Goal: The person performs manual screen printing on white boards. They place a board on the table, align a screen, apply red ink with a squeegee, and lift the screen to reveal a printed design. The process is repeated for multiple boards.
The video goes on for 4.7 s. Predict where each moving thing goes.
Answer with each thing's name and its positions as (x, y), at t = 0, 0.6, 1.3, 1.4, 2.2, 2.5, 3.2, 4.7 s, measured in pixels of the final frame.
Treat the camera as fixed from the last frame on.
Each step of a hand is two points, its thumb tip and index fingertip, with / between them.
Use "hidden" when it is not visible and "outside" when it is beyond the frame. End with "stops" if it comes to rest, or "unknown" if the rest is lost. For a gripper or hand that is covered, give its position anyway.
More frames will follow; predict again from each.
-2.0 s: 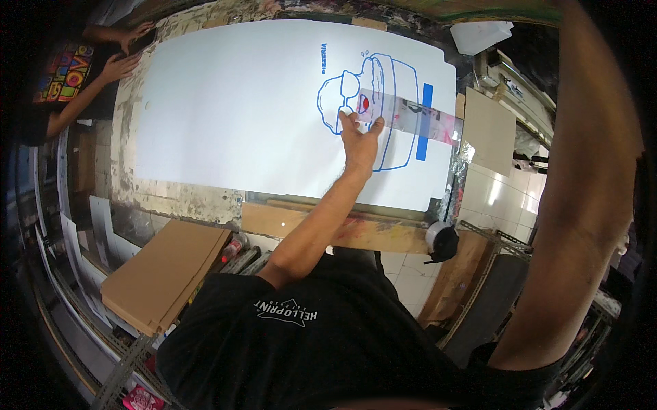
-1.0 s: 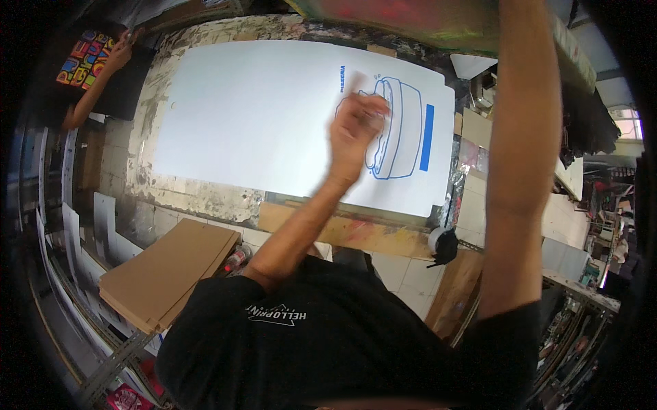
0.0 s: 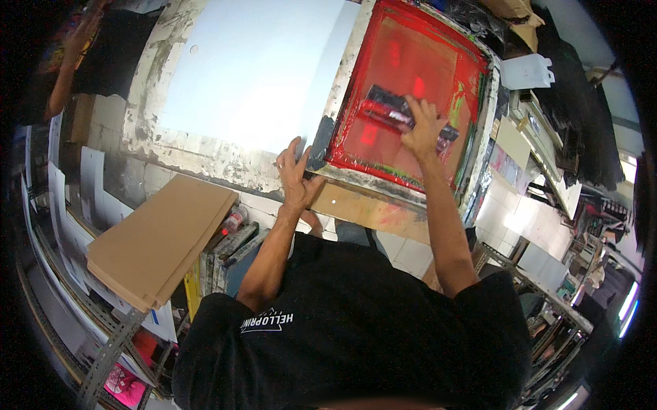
screen printing frame with red ink: (411, 100) (406, 102) (413, 101) (421, 103) (544, 68) (484, 25) (490, 28) (501, 19)
black squeegee: (411, 117) (443, 29) (421, 100) (419, 133) (593, 49) outside hidden hidden
white printed pizza box board: (269, 72) (269, 72) (269, 72) (269, 72) (319, 93) (277, 97) (240, 100) hidden
left hand: (326, 176)/(310, 148) (326, 185)/(308, 153) (326, 179)/(305, 148) (328, 176)/(307, 145) (289, 153)/(266, 122) (247, 148)/(220, 124) (139, 238)/(119, 255) (134, 257)/(138, 253)
right hand: (402, 128)/(407, 97) (428, 33)/(430, 8) (416, 102)/(409, 82) (412, 135)/(407, 112) unknown

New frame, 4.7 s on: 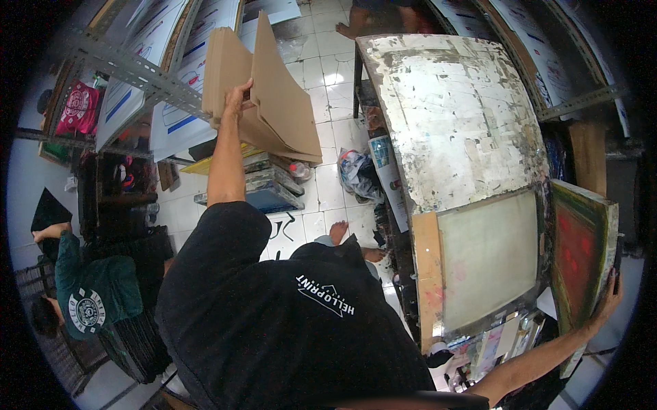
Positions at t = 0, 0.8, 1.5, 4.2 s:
white printed pizza box board: (279, 97) (279, 97) (437, 73) (474, 213)
left hand: (253, 81)/(253, 84) (258, 75)/(253, 75) (433, 174)/(458, 153) (483, 364)/(499, 357)

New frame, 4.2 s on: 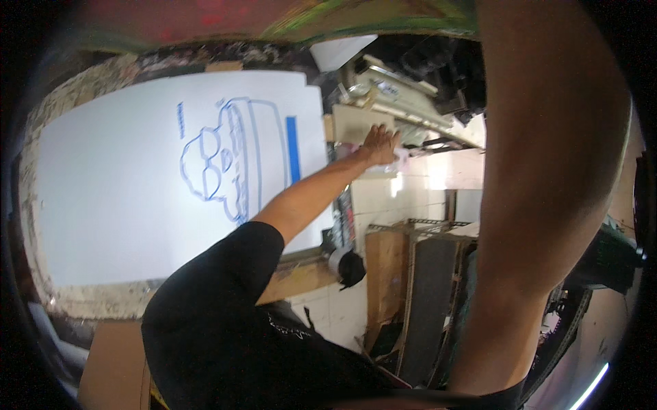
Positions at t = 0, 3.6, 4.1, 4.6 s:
clear plastic alignment strip: (375, 156) (284, 147) (293, 143) (371, 158)
white printed pizza box board: (180, 169) (158, 191) (74, 229) (74, 229)
left hand: (399, 161)/(398, 132) (256, 182)/(213, 168) (261, 157)/(227, 144) (292, 210)/(292, 179)

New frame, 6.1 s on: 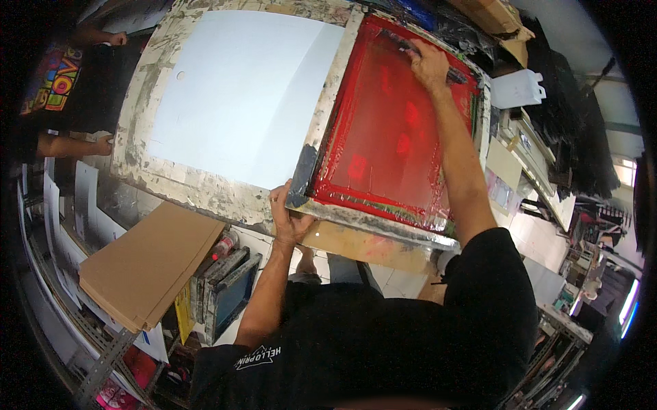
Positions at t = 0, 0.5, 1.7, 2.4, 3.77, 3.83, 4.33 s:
screen printing frame with red ink: (395, 123) (401, 131) (391, 135) (396, 133) (490, 42) (484, 33) (478, 29)
black squeegee: (423, 57) (383, 189) (427, 55) (412, 96) (559, 9) outside outside
left hand: (317, 208)/(289, 180) (324, 206)/(295, 173) (312, 209)/(295, 185) (314, 209)/(288, 182) (132, 299)/(119, 314) (136, 298)/(120, 309) (140, 282)/(128, 280)
right hand: (409, 52)/(411, 40) (377, 188)/(378, 169) (408, 55)/(414, 33) (405, 98)/(399, 77) (550, 8)/outside (550, 6)/outside outside

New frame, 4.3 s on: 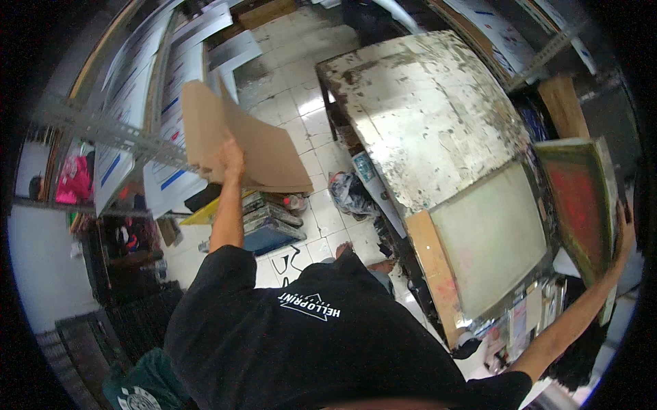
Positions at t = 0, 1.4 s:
screen printing frame with red ink: (580, 205) (591, 214)
white printed pizza box board: (257, 143) (426, 180)
left hand: (231, 145)/(224, 131) (455, 322)/(476, 307)

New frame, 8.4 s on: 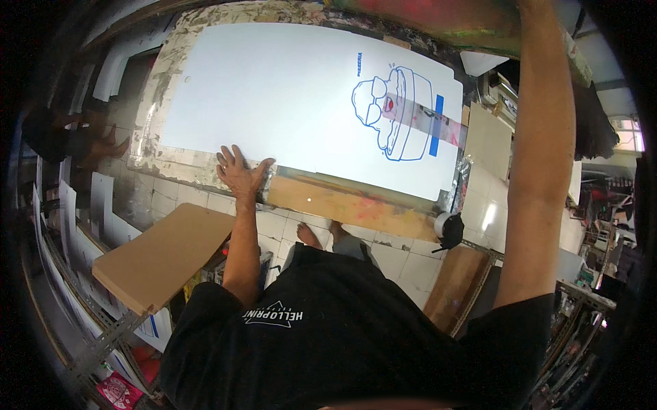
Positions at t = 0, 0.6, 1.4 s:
screen printing frame with red ink: (462, 23) (392, 30) (373, 103)
black squeegee: hidden (410, 7) (367, 150)
white printed pizza box board: (308, 102) (294, 104) (294, 104)
left hand: (272, 160)/(232, 147) (281, 146)/(228, 124) (302, 176)/(286, 156)
right hand: outside (404, 28)/outside (361, 164)/(354, 132)

